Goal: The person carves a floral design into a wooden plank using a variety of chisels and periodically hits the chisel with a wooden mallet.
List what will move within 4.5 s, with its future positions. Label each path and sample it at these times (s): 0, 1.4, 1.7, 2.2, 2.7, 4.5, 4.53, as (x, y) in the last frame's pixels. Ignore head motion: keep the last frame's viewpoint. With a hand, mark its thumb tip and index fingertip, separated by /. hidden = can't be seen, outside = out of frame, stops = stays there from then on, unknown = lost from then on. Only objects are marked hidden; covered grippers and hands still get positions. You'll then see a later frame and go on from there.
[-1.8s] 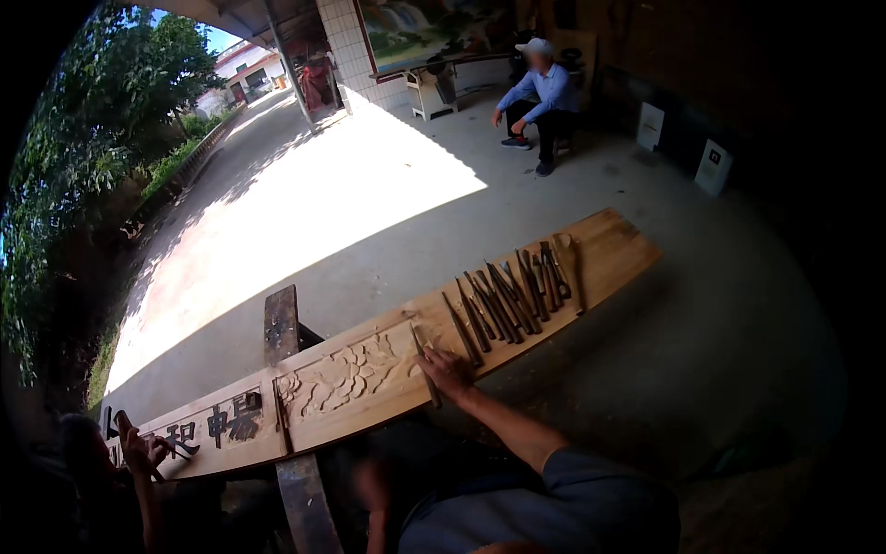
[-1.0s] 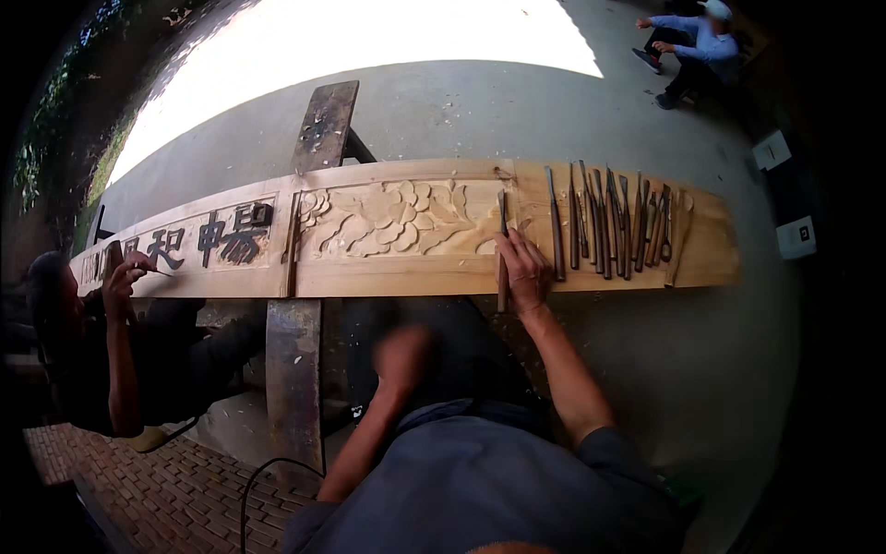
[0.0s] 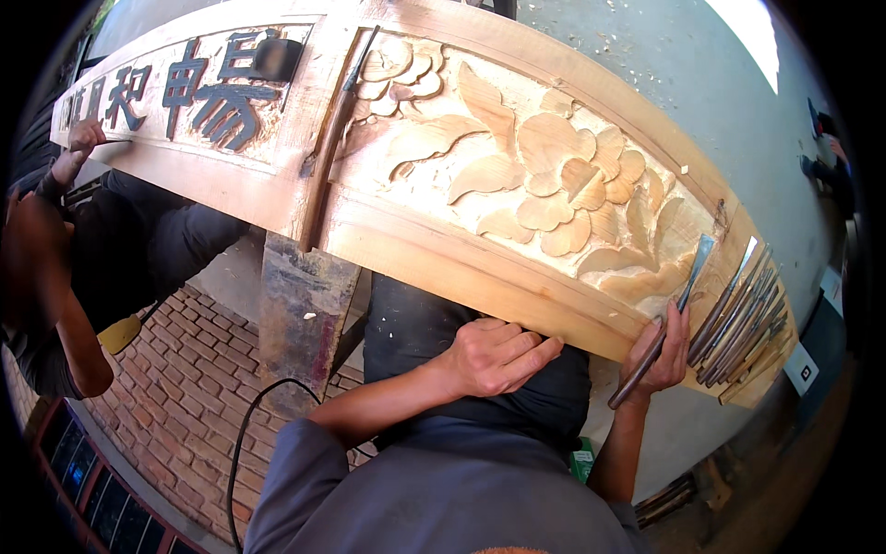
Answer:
wide flat chisel with brown wooden handle: (667, 323) (647, 310) (620, 340) (595, 368) (632, 358) (601, 347) (602, 345)
left hand: (548, 348)/(559, 338) (561, 320)/(587, 311) (564, 322)/(594, 308) (557, 322)/(586, 305) (581, 311)/(601, 284) (566, 297)/(590, 268) (565, 295)/(589, 266)
right hand: (662, 319)/(673, 302) (638, 306)/(652, 288) (592, 370)/(620, 332) (602, 410)/(610, 355) (690, 454)/(659, 391) (665, 470)/(598, 403) (672, 465)/(602, 402)

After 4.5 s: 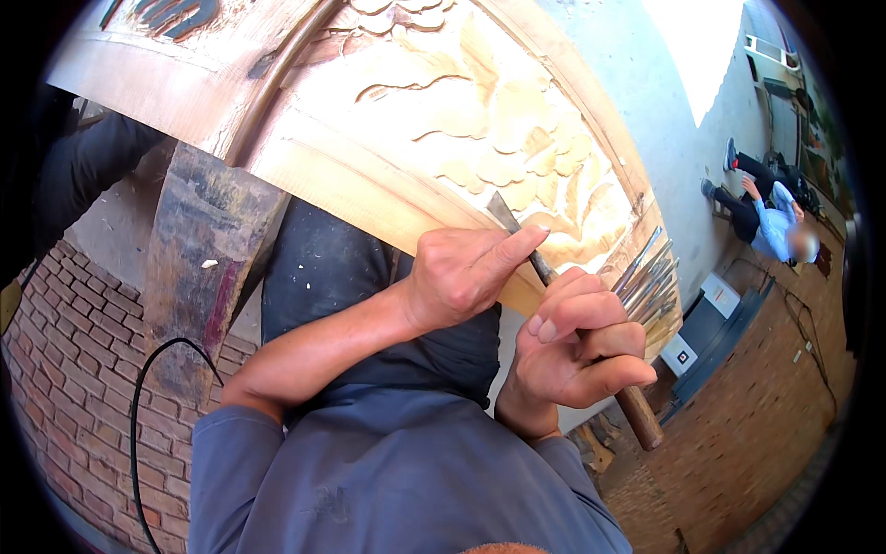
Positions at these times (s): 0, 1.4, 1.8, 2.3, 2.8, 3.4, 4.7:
wide flat chisel with brown wooden handle: (562, 295) (577, 258) (612, 356) (586, 275) (558, 262) (581, 247) (613, 295)
narrow gouge with brown wooden handle: (288, 58) (288, 58) (288, 58) (288, 58) (288, 58) (306, 36) (438, 286)
left hand: (504, 251)/(545, 224) (513, 224)/(528, 195) (525, 313)/(549, 290) (533, 324)/(534, 298) (336, 148)/(330, 114) (264, 104)/(253, 89) (413, 337)/(403, 319)
right hand: (651, 390)/(575, 345) (691, 237)/(580, 258) (634, 345)/(601, 336) (584, 255)/(600, 245) (558, 247)/(582, 239) (578, 226)/(607, 229) (434, 281)/(445, 259)

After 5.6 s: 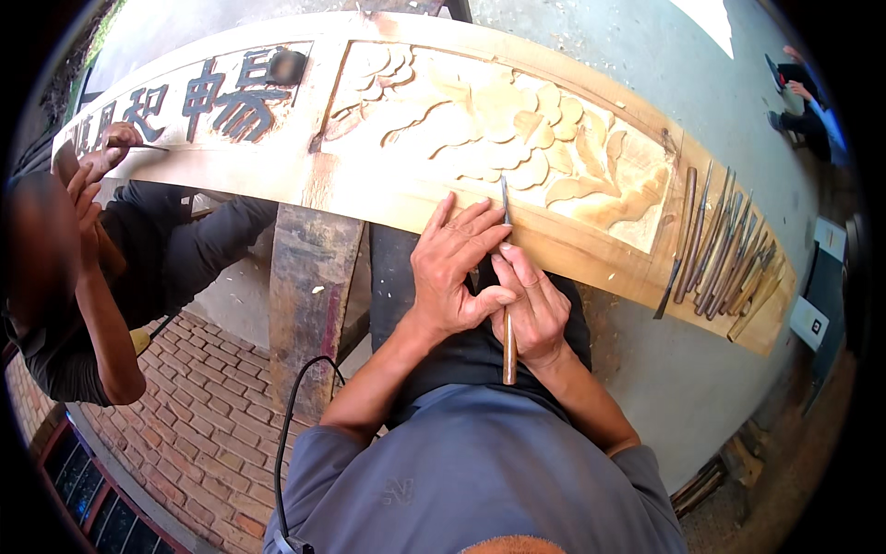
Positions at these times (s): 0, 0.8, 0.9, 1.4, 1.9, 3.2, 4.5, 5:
narrow gouge with brown wooden handle: (508, 281) (498, 278) (491, 279) (491, 280) (487, 278) (576, 269) (544, 257) (554, 252)
left hand: (526, 299)/(503, 228) (521, 280)/(502, 223) (515, 277)/(499, 222) (509, 278)/(498, 226) (502, 272)/(498, 218) (490, 270)/(497, 222) (541, 240)/(549, 183) (527, 236)/(541, 199)
right hand: (495, 278)/(503, 257) (490, 271)/(495, 248) (487, 274)/(490, 246) (485, 271)/(490, 250) (484, 273)/(484, 243) (544, 273)/(548, 262) (535, 262)/(548, 258) (559, 266)/(549, 257)

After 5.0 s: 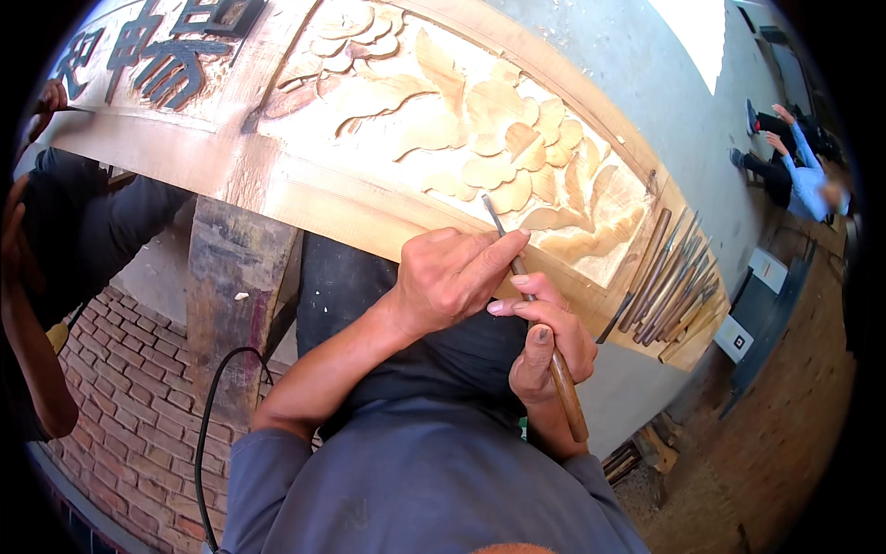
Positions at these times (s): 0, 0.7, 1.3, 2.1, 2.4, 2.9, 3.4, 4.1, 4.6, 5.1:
narrow gouge with brown wooden handle: (536, 310) (542, 313) (537, 306) (546, 306) (550, 300) (552, 297) (562, 326) (557, 286) (563, 287) (561, 294)
left hand: (491, 262)/(519, 230) (497, 262)/(529, 231) (489, 254)/(518, 224) (501, 261)/(535, 228) (507, 258)/(540, 219) (507, 257)/(537, 212) (511, 273)/(544, 238) (516, 262)/(534, 217) (518, 264)/(539, 217) (513, 267)/(540, 234)
right hand: (537, 324)/(521, 301) (543, 339)/(526, 299) (539, 322)/(522, 286) (555, 332)/(534, 291) (563, 329)/(539, 281) (550, 310)/(540, 267) (579, 334)/(549, 311) (597, 308)/(550, 286) (584, 290)/(555, 286) (587, 316)/(553, 304)

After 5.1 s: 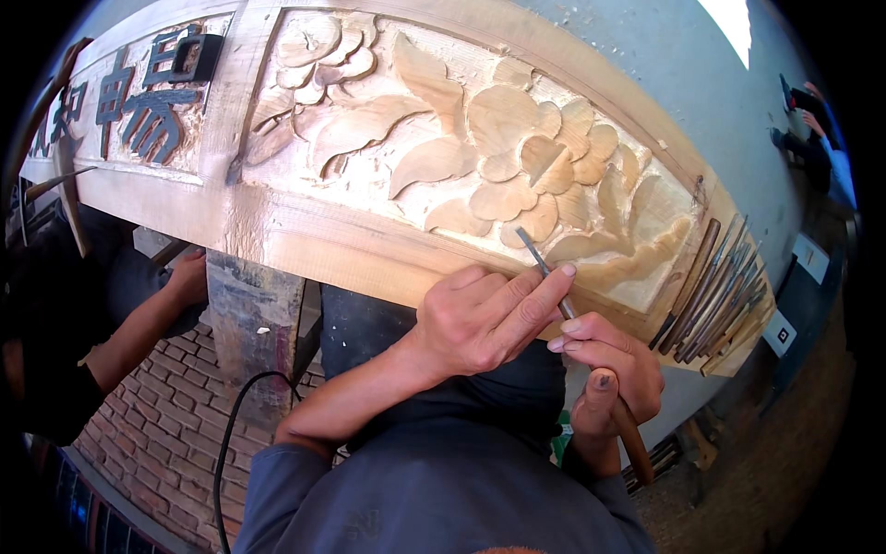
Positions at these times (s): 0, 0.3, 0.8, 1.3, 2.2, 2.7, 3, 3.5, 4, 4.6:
wide flat chisel with brown wooden handle: (689, 285) (689, 285) (689, 285) (689, 285) (689, 285) (689, 285) (689, 285) (689, 285) (665, 275) (544, 334)
narrow gouge with brown wooden handle: (587, 343) (575, 353) (603, 357) (603, 364) (608, 387) (571, 340) (440, 222) (261, 105) (253, 100) (237, 138)
left hand: (539, 302)/(567, 271) (516, 298)/(545, 276) (541, 310)/(566, 280) (537, 306)/(566, 279) (540, 339)/(575, 319) (531, 384)/(515, 345) (406, 287)/(395, 255) (253, 167)/(241, 150) (259, 169)/(219, 149) (457, 319)/(446, 278)
right hand: (608, 383)/(577, 353) (581, 375)/(560, 353) (604, 359)/(582, 352) (603, 364)/(578, 356) (574, 406)/(597, 371) (540, 314)/(560, 283) (474, 289)/(478, 248) (672, 328)/(669, 329) (657, 266)/(661, 272) (556, 337)/(563, 337)

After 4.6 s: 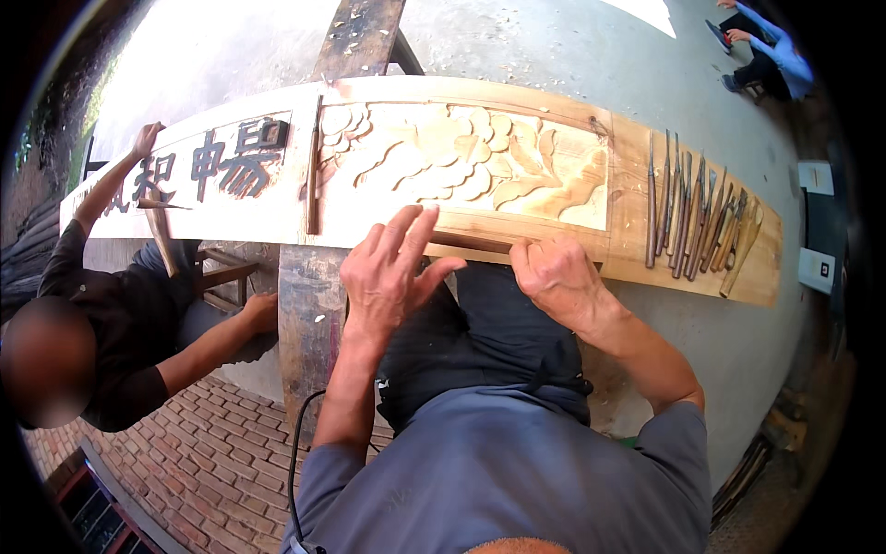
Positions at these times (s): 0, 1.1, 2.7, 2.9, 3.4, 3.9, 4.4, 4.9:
wide flat chisel with brown wooden handle: (509, 249) (336, 159) stops
medium flat chisel with dark wooden handle: (652, 202) (650, 198) (217, 115) (239, 99) (284, 154) (430, 265) (426, 274) (413, 269)
left hand: (443, 248)/(420, 207) (337, 194)/(318, 187) (240, 117)/(238, 118) (261, 108)/(261, 108) (323, 153)/(319, 143) (409, 241)/(416, 238) (332, 276)/(401, 253) (295, 278)/(374, 253)
right hand: (531, 263)/(534, 258) (644, 198)/(656, 206) (552, 193)/(548, 206) (563, 198)/(558, 211) (516, 205)/(529, 179) (418, 263)/(412, 229) (400, 318)/(405, 279) (378, 318)/(394, 279)

